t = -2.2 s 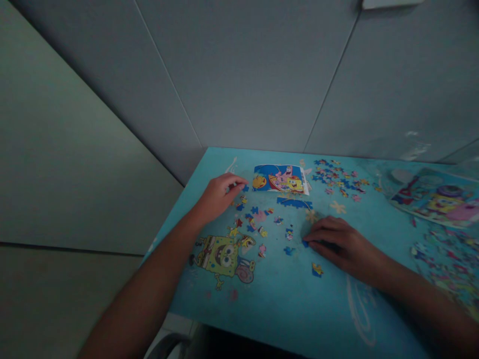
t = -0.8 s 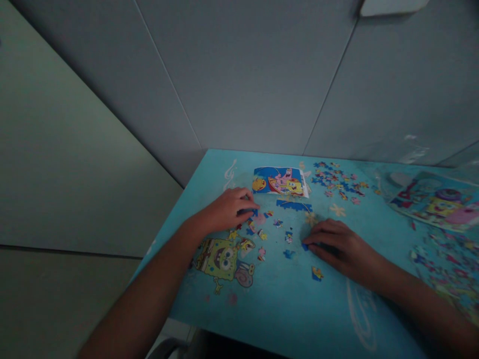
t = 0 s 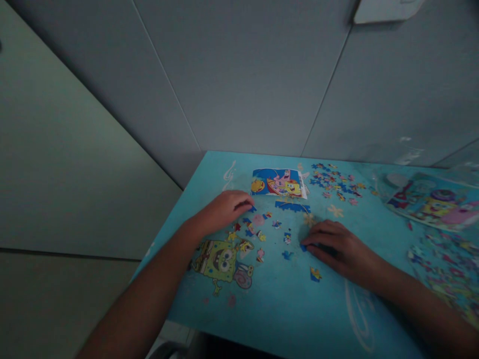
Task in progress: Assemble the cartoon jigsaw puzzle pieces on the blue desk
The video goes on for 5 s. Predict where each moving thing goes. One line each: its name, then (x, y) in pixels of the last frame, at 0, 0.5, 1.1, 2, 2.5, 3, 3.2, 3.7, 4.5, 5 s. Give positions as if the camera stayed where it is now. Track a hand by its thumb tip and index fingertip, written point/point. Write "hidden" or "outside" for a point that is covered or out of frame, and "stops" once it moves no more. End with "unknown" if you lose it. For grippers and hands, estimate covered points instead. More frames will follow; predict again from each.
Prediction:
blue jigsaw piece: (253, 209) (237, 185) (246, 194) (252, 203) (253, 204) (254, 204) (252, 202) (250, 195) stops
left hand: (252, 206)/(255, 207) (234, 185)/(235, 185) (242, 193)/(244, 194) (250, 200)/(252, 201) (250, 202)/(253, 203) (250, 202)/(252, 203) (250, 200)/(251, 201) (246, 195)/(246, 197) stops

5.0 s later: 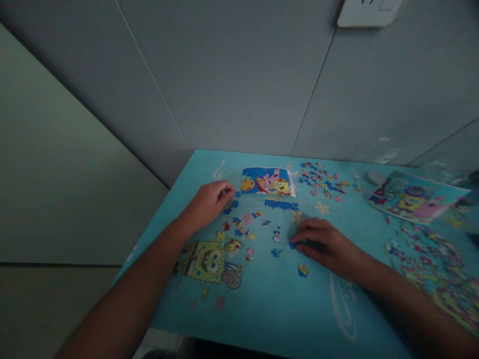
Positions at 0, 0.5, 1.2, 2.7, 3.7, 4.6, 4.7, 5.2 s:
blue jigsaw piece: (237, 193) (238, 195) (237, 193) (241, 205) hidden hidden hidden hidden
dark blue jigsaw piece: (293, 245) (306, 221) (308, 223) (308, 222) (306, 221) (300, 229) (300, 229) (299, 233)
left hand: (234, 193)/(235, 195) (235, 194)/(235, 195) (232, 192)/(232, 193) (239, 202)/(239, 203) (249, 225)/(252, 225) (252, 225)/(253, 227) stops
right hand: (300, 246)/(291, 244) (312, 223)/(315, 227) (316, 224)/(307, 221) (314, 224)/(307, 221) (315, 223)/(306, 220) (308, 230)/(298, 224) (307, 231)/(298, 227) (305, 236)/(294, 232)

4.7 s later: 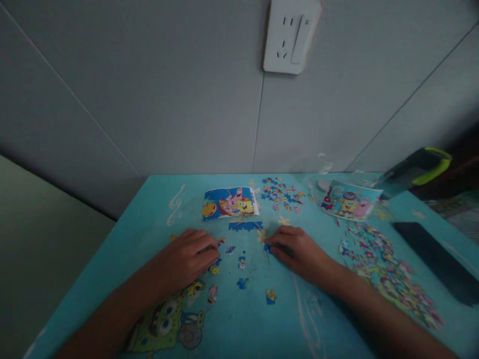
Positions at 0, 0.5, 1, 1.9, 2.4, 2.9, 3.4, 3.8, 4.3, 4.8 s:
left hand: (215, 257)/(218, 259) (214, 257)/(219, 261) (214, 255)/(218, 262) (210, 255)/(217, 262) (213, 256)/(215, 261) (213, 256)/(216, 261) (211, 258)/(215, 261) (213, 259)/(215, 261) (209, 252)/(219, 243) (180, 221)/(164, 241)

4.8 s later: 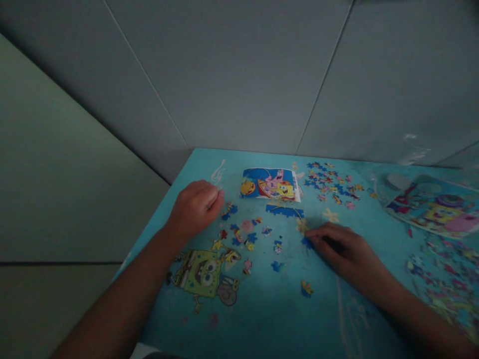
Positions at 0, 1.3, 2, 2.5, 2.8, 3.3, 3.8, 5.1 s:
white and blue patterned jigsaw piece: (278, 247) (278, 247) (278, 247) (279, 246) (288, 246) (293, 243) stops
left hand: (221, 194)/(207, 209) (228, 201)/(211, 214) (234, 206)/(218, 217) (235, 206)/(220, 215) (215, 186)/(206, 199) (213, 187)/(208, 194) (226, 209)/(237, 206) (229, 207)/(232, 208)
right hand: (313, 239)/(305, 239) (313, 241)/(304, 239) (304, 246)/(295, 239) (283, 253)/(277, 242) (295, 253)/(289, 243) (302, 250)/(295, 240) stops

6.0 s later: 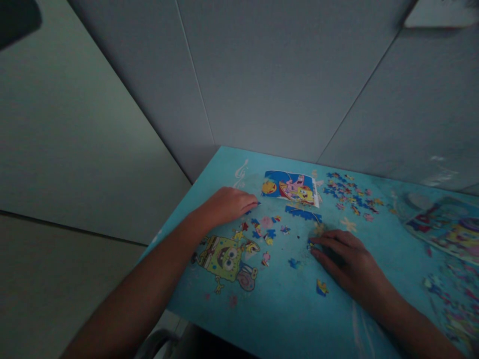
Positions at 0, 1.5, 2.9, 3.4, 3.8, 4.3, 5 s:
white and blue patterned jigsaw piece: (310, 245) (310, 247) (310, 246) (306, 249) (304, 259) (304, 260) (347, 229)
left hand: (254, 206)/(256, 207) (254, 223)/(254, 220) (257, 221)/(258, 219) (253, 214)/(255, 211) (249, 217)/(255, 212) stops
right hand: (317, 253)/(311, 243) (317, 253)/(310, 242) (318, 253)/(310, 243) (313, 256)/(307, 247) (309, 268)/(302, 258) (308, 266)/(303, 256) (354, 227)/(345, 225)

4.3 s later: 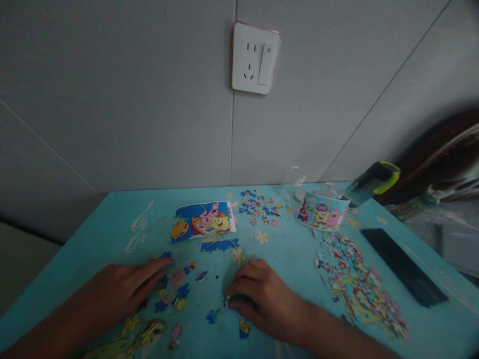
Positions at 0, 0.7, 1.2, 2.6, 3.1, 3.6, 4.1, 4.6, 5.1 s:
dark blue jigsaw piece: hidden (247, 269) (247, 269) (247, 269) (242, 278) (247, 272) (252, 267) (255, 268) (257, 262)
white and blue patterned jigsaw piece: (227, 301) (261, 241) (261, 241) (256, 245) (241, 269) stops
left hand: (159, 278)/(173, 263) (161, 279)/(174, 264) (161, 278)/(174, 266) (162, 279)/(175, 269) (163, 279)/(175, 273) stops
right hand: (229, 309)/(225, 297) (265, 238)/(259, 238) (265, 244)/(263, 241) (261, 250)/(257, 246) (246, 281)/(239, 269) (251, 271)/(242, 271) (253, 268)/(252, 269) (259, 272)/(250, 264) (260, 264)/(257, 261)

